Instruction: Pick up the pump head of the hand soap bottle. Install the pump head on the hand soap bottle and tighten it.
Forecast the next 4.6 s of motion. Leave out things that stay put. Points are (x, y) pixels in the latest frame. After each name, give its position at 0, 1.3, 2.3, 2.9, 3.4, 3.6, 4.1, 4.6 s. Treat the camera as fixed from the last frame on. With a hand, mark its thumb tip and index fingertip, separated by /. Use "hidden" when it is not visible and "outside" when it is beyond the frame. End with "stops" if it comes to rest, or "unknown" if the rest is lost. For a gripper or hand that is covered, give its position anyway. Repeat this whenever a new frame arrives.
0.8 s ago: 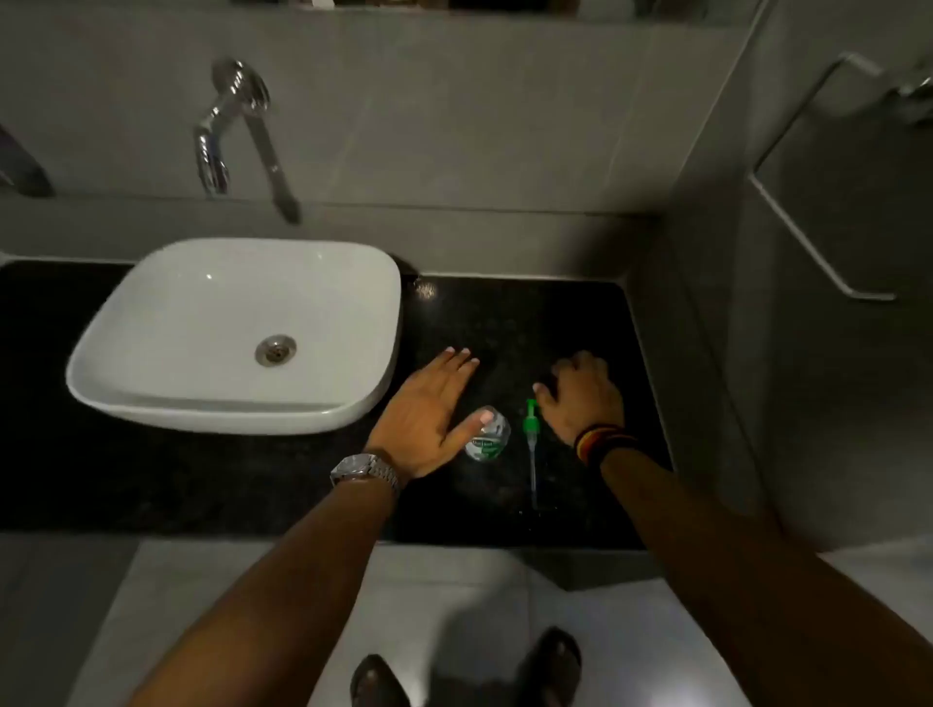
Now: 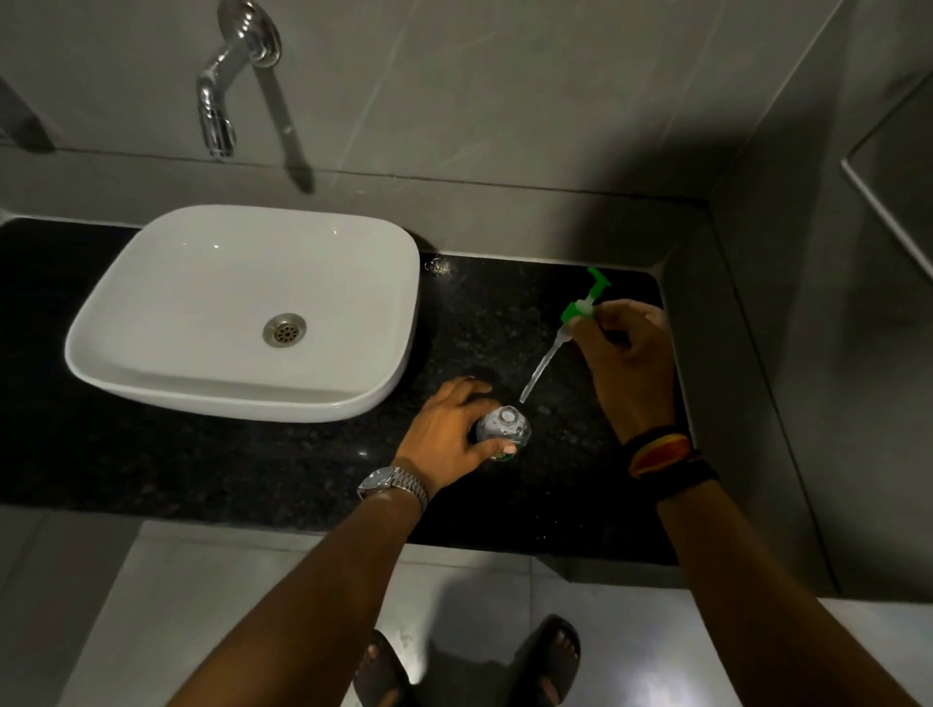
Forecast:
green soap pump head with clear tube: (576, 313) (508, 410) (514, 405) (511, 411) (513, 414) (512, 415) (509, 417) (506, 406)
right hand: (573, 319)/(585, 328) (505, 423)/(511, 404) (496, 420)/(518, 414) (496, 426)/(520, 415) (488, 429)/(511, 405) (489, 425)/(521, 416) (497, 427)/(509, 403) (496, 422)/(522, 412)

